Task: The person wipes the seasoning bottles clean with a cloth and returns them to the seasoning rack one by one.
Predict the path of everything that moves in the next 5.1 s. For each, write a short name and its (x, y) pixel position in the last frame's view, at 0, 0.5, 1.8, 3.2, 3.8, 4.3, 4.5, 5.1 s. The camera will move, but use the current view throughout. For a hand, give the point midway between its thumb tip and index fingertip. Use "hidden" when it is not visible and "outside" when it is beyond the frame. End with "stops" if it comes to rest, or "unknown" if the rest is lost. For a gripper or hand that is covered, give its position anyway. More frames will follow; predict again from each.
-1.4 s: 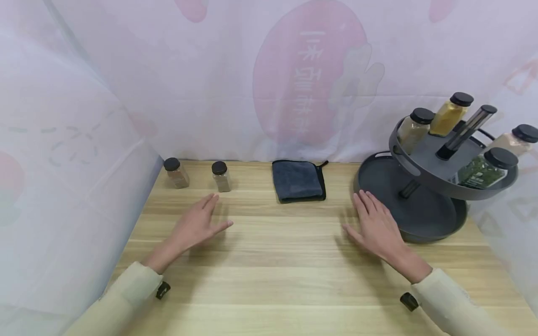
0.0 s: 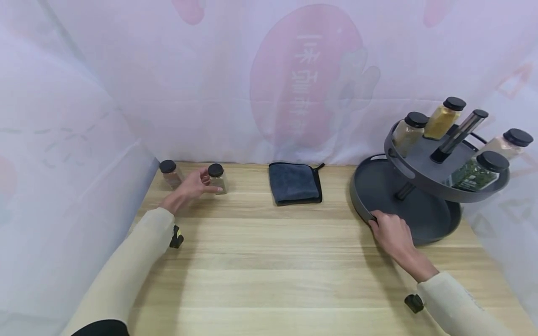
black-capped jar of beige seasoning: (217, 178) (217, 178) (226, 188) (265, 244) (264, 249) stops
left hand: (212, 179) (216, 182) (225, 194) (262, 251) stops
right hand: (363, 216) (365, 218) (365, 219) (364, 218) (364, 218) (362, 216) (356, 213) (319, 204)

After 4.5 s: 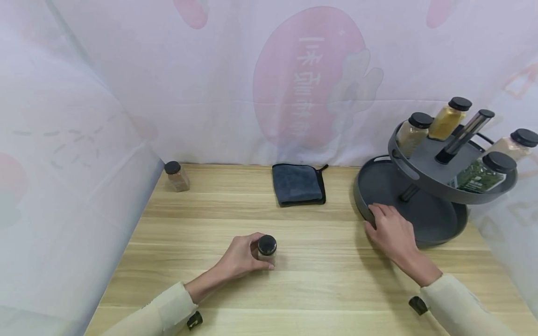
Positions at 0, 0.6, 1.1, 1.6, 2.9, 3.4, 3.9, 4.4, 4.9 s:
black-capped jar of beige seasoning: (266, 251) (266, 251) (266, 251) (267, 252) (266, 245) (265, 230) (265, 216) (271, 215) (277, 217)
dark blue-gray cloth: (298, 185) (298, 185) (298, 185) (298, 184) (299, 182) (304, 185) (309, 196) (304, 210) (298, 212)
left hand: (266, 254) (267, 255) (267, 257) (267, 257) (263, 253) (255, 243) (253, 228) (256, 226) (258, 227)
right hand: (359, 214) (322, 205) (291, 201) (276, 200) (285, 188) (300, 177) (310, 182) (304, 201) (295, 205)

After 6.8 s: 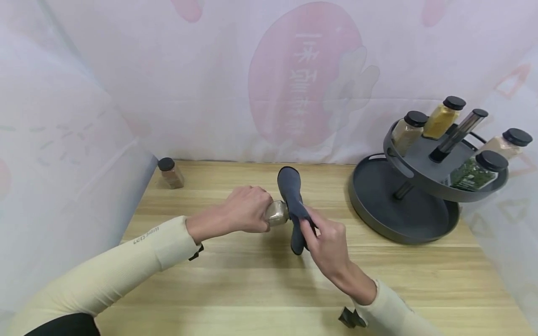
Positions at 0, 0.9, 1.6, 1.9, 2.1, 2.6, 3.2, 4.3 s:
black-capped jar of beige seasoning: (278, 213) (280, 211) (282, 209) (283, 206) (285, 206) (284, 208) (277, 220) (267, 236)
dark blue-gray cloth: (296, 208) (297, 205) (297, 208) (301, 213) (301, 216) (309, 208) (319, 207) (323, 209)
left hand: (256, 220) (260, 220) (262, 219) (265, 218) (267, 218) (269, 220) (267, 234) (266, 243)
right hand: (295, 212) (297, 209) (299, 208) (302, 207) (303, 206) (312, 199) (325, 199) (331, 200)

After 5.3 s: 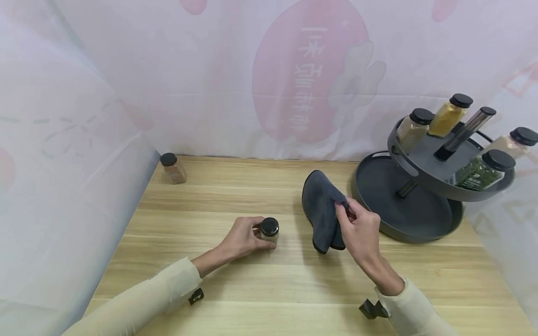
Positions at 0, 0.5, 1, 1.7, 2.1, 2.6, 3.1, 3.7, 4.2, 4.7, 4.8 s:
black-capped jar of beige seasoning: (269, 232) (273, 228) (281, 214) (288, 209) stops
dark blue-gray cloth: (324, 209) (321, 211) (306, 211) (304, 206) (305, 211) (305, 203) stops
left hand: (267, 237) (271, 234) (274, 224) (282, 219) (282, 218) stops
right hand: (330, 202) (326, 205) (310, 206) (303, 208) (303, 209) (304, 207) stops

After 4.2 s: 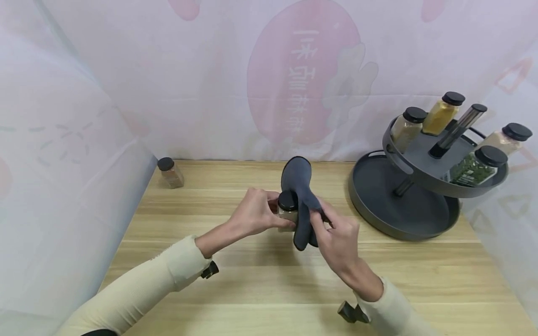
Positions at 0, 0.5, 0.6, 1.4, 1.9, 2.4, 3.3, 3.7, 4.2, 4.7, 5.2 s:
black-capped jar of beige seasoning: (288, 209) (287, 207) (288, 208) (291, 207) (288, 202) (282, 208) (268, 234) stops
dark blue-gray cloth: (303, 202) (304, 206) (303, 203) (305, 206) (304, 226) (311, 211) (319, 206) stops
left hand: (283, 219) (283, 217) (283, 217) (286, 218) (285, 211) (278, 218) (266, 240) (264, 243) (265, 241) (262, 234) (267, 237)
right hand: (303, 204) (302, 207) (303, 205) (304, 210) (302, 216) (315, 206) (326, 199) (328, 200) (327, 201) stops

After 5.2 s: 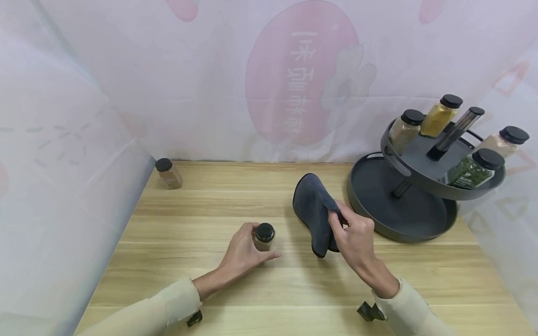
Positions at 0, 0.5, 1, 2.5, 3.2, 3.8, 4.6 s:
black-capped jar of beige seasoning: (264, 238) (265, 236) (265, 235) (273, 222) (278, 212) (279, 212) (282, 209)
dark blue-gray cloth: (316, 212) (316, 213) (315, 214) (299, 214) (295, 225) (297, 211) (297, 215)
left hand: (265, 239) (265, 237) (265, 238) (270, 227) (275, 218) (277, 218) (280, 215)
right hand: (324, 206) (323, 207) (321, 209) (305, 210) (292, 217) (296, 210) (296, 214)

